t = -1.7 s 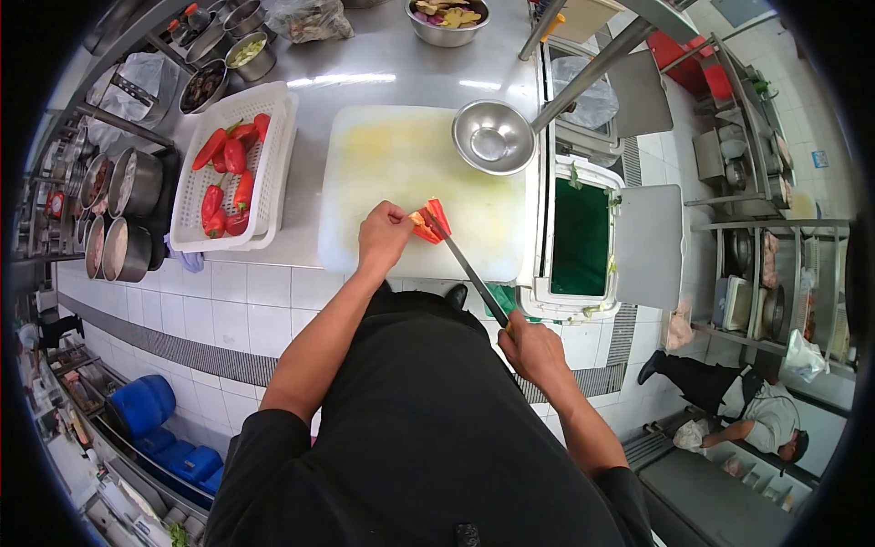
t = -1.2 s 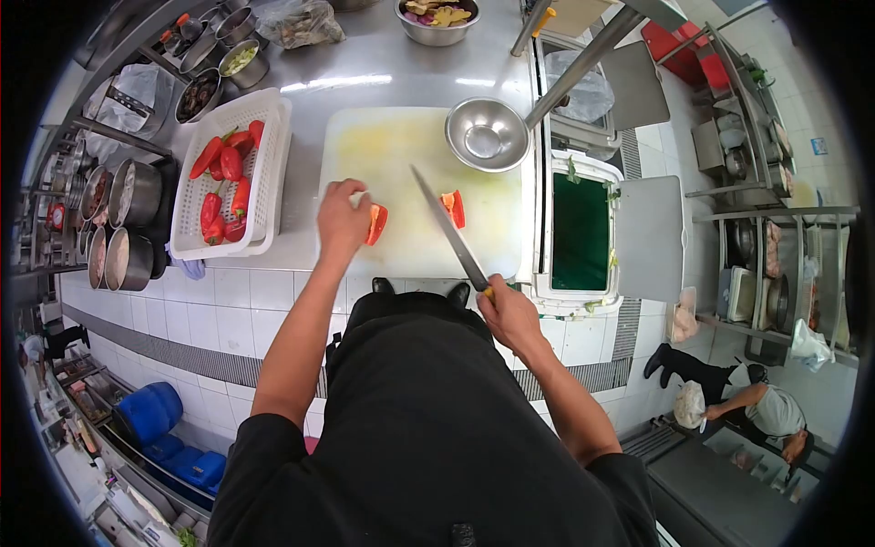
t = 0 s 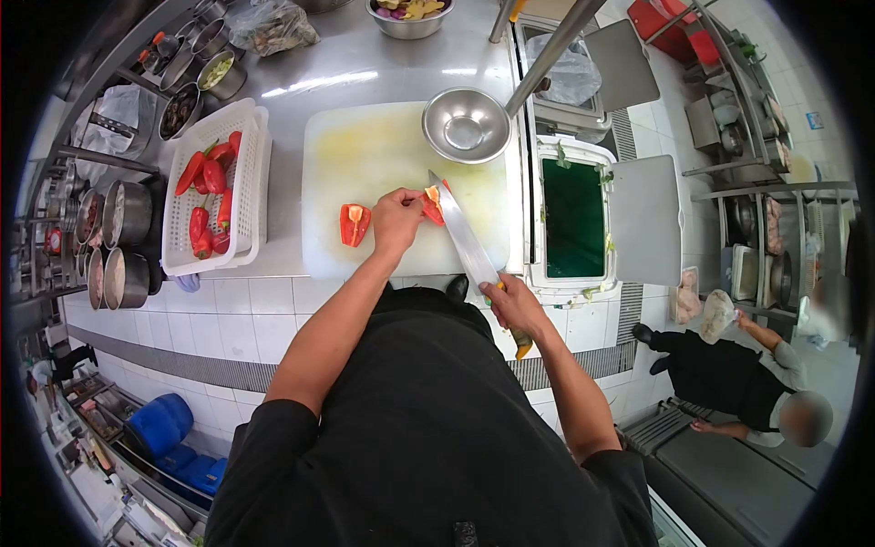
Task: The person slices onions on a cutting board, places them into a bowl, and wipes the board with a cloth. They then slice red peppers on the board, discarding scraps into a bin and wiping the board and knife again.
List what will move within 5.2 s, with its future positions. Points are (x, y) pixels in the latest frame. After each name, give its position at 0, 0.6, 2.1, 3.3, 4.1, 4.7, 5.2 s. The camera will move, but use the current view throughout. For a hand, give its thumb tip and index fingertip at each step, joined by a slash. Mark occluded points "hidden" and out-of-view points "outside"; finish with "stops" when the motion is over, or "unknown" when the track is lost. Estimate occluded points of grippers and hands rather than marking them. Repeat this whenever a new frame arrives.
chef's knife with yellow handle: (479, 267) (499, 282) (479, 290) (495, 281) (546, 280) (487, 270) (488, 278)
short red pepper half: (435, 204) (425, 242) (333, 169) stops
short red pepper half: (354, 224) (354, 224) (423, 226) (376, 227) (327, 198) stops
left hand: (419, 199)/(421, 198) (405, 227)/(409, 226) (409, 222)/(413, 215) (359, 212)/(360, 208) (228, 191)/(230, 192) (233, 205)/(219, 190) (201, 183)/(202, 194)
right hand: (484, 285)/(489, 297) (502, 306)/(504, 313) (488, 314)/(497, 326) (504, 309)/(512, 319) (540, 311)/(545, 316) (493, 304)/(497, 305) (496, 314)/(503, 313)

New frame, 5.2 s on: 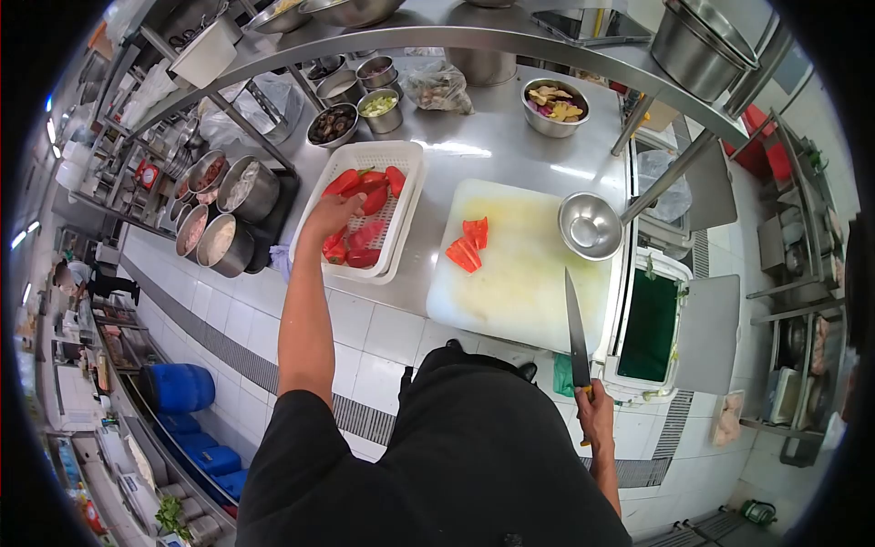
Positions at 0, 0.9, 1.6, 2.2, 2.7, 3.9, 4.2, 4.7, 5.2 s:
chef's knife with yellow handle: (580, 358) (576, 368) (579, 364) (562, 320) (586, 363) (591, 360) (597, 361) (588, 359) (576, 354)
long red pepper: (340, 182) (353, 177) (540, 293) (541, 296) (553, 288) (531, 278) (547, 281) (555, 293) (552, 293)
left hand: (359, 197)/(351, 207) (356, 197)/(353, 181) (526, 305)/(535, 281) (523, 297)/(539, 279) (542, 302)/(552, 280) (524, 282)/(525, 261) (534, 273)/(530, 257) (549, 288)/(549, 272) (543, 289)/(541, 273)
right hand: (579, 390)/(584, 391) (574, 401)/(580, 400) (582, 404)/(591, 403) (565, 360)/(573, 353) (588, 408)/(598, 406) (588, 398)/(596, 399) (590, 390)/(595, 391) (590, 394)/(598, 397) (583, 390)/(591, 390)

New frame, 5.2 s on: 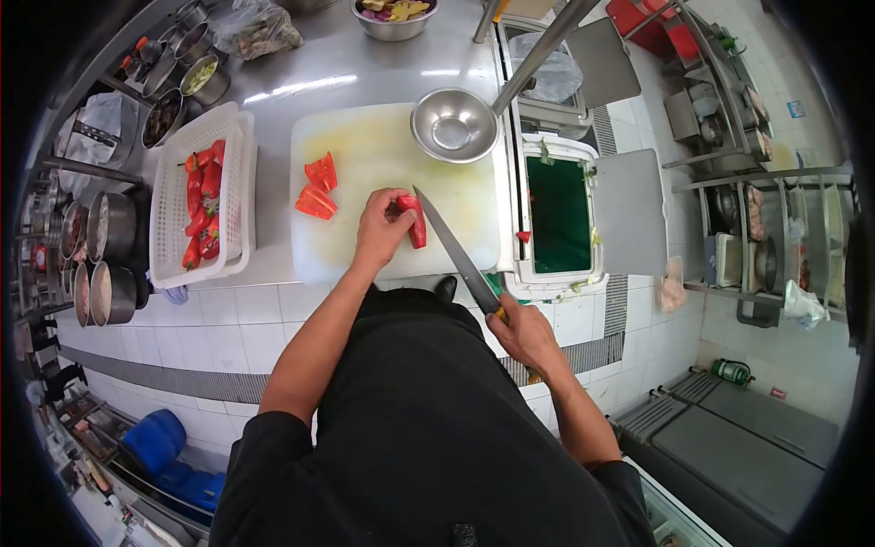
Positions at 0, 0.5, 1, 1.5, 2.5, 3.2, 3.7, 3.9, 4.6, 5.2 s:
chef's knife with yellow handle: (470, 276) (477, 257) (481, 291) (462, 281) (454, 267) (496, 277) (497, 287) (498, 289) (478, 268) (592, 266)
long red pepper: (413, 220) (416, 221) (413, 220) (415, 213) (439, 222) (439, 222) (452, 225) (451, 225) (449, 223) (328, 173)
long red pepper half: hidden hidden hidden hidden (406, 229) (355, 216) (360, 220) stops
left hand: (413, 212)/(406, 195) (417, 214)/(412, 196) (415, 211)/(408, 197) (412, 208)/(400, 192) (376, 227)/(372, 211) (404, 230)/(398, 212) (436, 215)/(432, 207) (434, 212)/(433, 208) (430, 216)/(431, 216) (307, 166)/(298, 161)
right hand: (491, 316)/(502, 312) (494, 285)/(505, 280) (504, 324)/(511, 319) (473, 308)/(485, 306) (473, 301)/(482, 297) (503, 309)/(513, 310) (505, 312)/(514, 315) (504, 314)/(512, 319) (480, 285)/(487, 298) (586, 286)/(584, 295)

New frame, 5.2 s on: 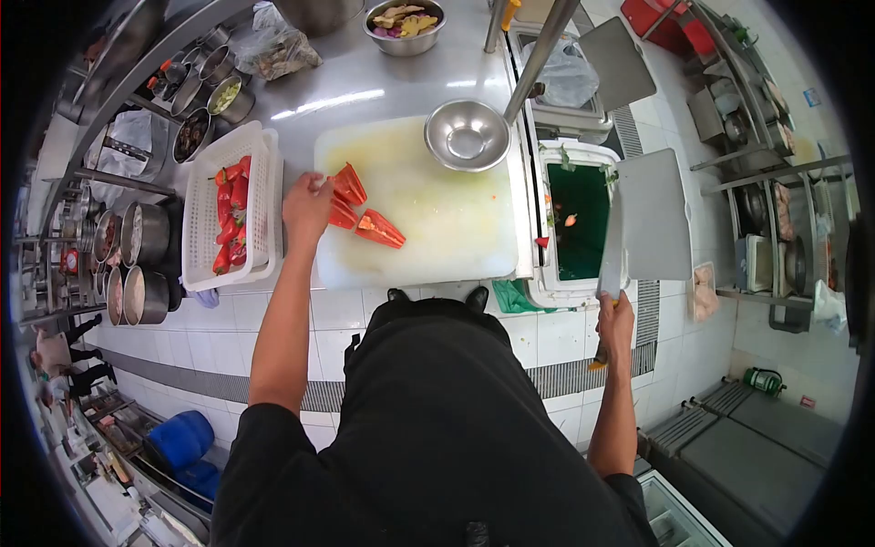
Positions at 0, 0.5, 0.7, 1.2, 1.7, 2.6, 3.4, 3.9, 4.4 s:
chef's knife with yellow handle: (611, 271) (493, 289) (496, 291) (496, 291) (484, 278) (475, 276) (585, 275) (565, 274) (521, 277)
long red pepper half: (380, 230) (417, 228) (442, 230) (449, 232) (449, 232) (448, 233) (352, 189) stops
left hand: (328, 179)/(320, 174) (402, 227)/(396, 216) (429, 226)/(425, 217) (431, 219)/(431, 216) (432, 222)/(433, 221) (430, 222)/(430, 222) (329, 188)/(330, 186) (361, 228)/(356, 239) (218, 196)/(212, 191)
right hand: (605, 292)/(604, 301) (503, 318)/(509, 324) (503, 319)/(510, 324) (505, 317)/(515, 322) (488, 294)/(493, 306) (475, 292)/(481, 303) (587, 305)/(592, 312) (564, 303)/(565, 313) (527, 304)/(534, 313)

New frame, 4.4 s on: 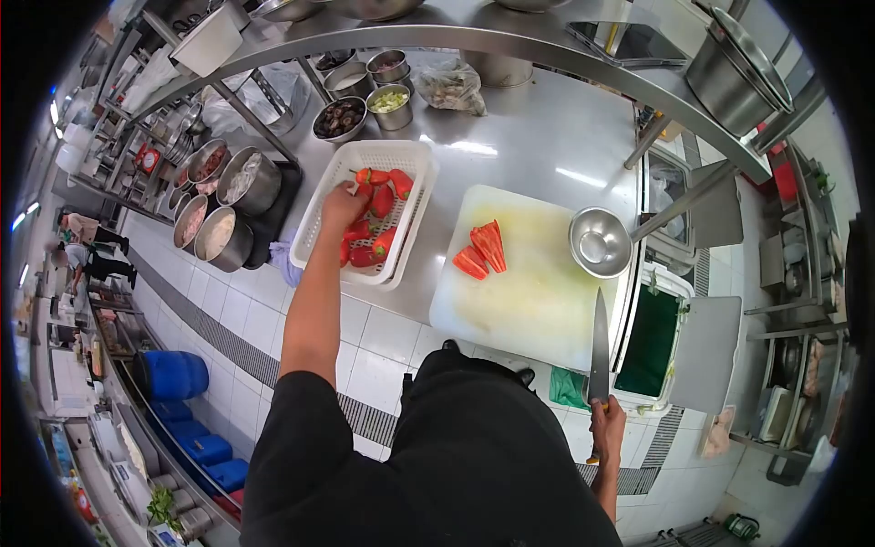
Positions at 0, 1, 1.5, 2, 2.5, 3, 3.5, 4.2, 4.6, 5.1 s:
chef's knife with yellow handle: (599, 376) (586, 381) (586, 370) (587, 371) (584, 369) (585, 378) (573, 371) (590, 379) (585, 384) (569, 330)
red pepper with green stem: (401, 183) (398, 190) (403, 172) (399, 173) (399, 173) (409, 179) (421, 187) (558, 306) stops
white perforated plastic basket: (361, 209) (370, 210) (371, 189) stops
left hand: (357, 192)/(350, 183) (322, 206)/(310, 193) (320, 199)/(312, 180) (363, 213)/(370, 209) (379, 238)/(379, 231) (393, 183)/(402, 168) (394, 148)/(425, 161) (558, 318)/(565, 295) stops
right hand: (596, 400)/(597, 409) (583, 404)/(587, 413) (586, 394)/(591, 403) (584, 394)/(589, 404) (584, 393)/(588, 402) (583, 403)/(588, 411) (570, 406)/(580, 405) (586, 418)/(595, 413) (585, 424)/(596, 420) (569, 366)/(576, 364)

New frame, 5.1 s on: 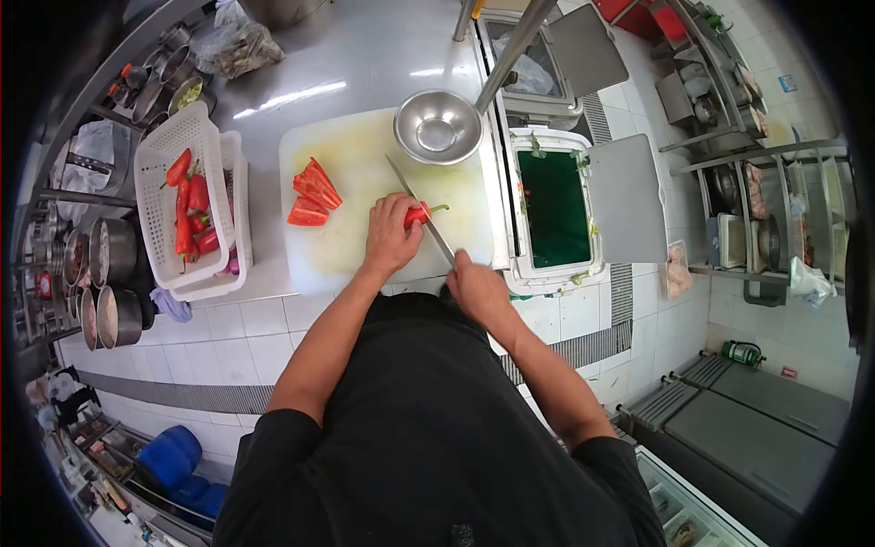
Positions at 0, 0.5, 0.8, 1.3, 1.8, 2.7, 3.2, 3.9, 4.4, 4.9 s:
chef's knife with yellow handle: (437, 235) (505, 277) (488, 289) (457, 246) (488, 272) (434, 237) (416, 224) (472, 291) (485, 295) (450, 280)
red pepper with green stem: (413, 216) (420, 223) (420, 222) (420, 223) (405, 221) (407, 218) (406, 225) (413, 228) (392, 227) (395, 224)
left hand: (416, 223)/(417, 204) (400, 217)/(390, 188) (419, 235)/(417, 210) (418, 232)/(420, 212) (409, 231)/(408, 201) (416, 229)/(400, 212) (415, 239)/(399, 215) (407, 246)/(394, 228) (389, 247)/(378, 216) (390, 249)/(380, 223)
right hand: (455, 273)/(463, 267) (515, 318)/(525, 318) (505, 333)/(517, 331) (474, 287)/(484, 281) (505, 312)/(516, 309) (453, 276)/(466, 274) (435, 256)/(446, 251) (500, 330)/(507, 325) (508, 333)/(518, 330) (476, 314)/(486, 308)

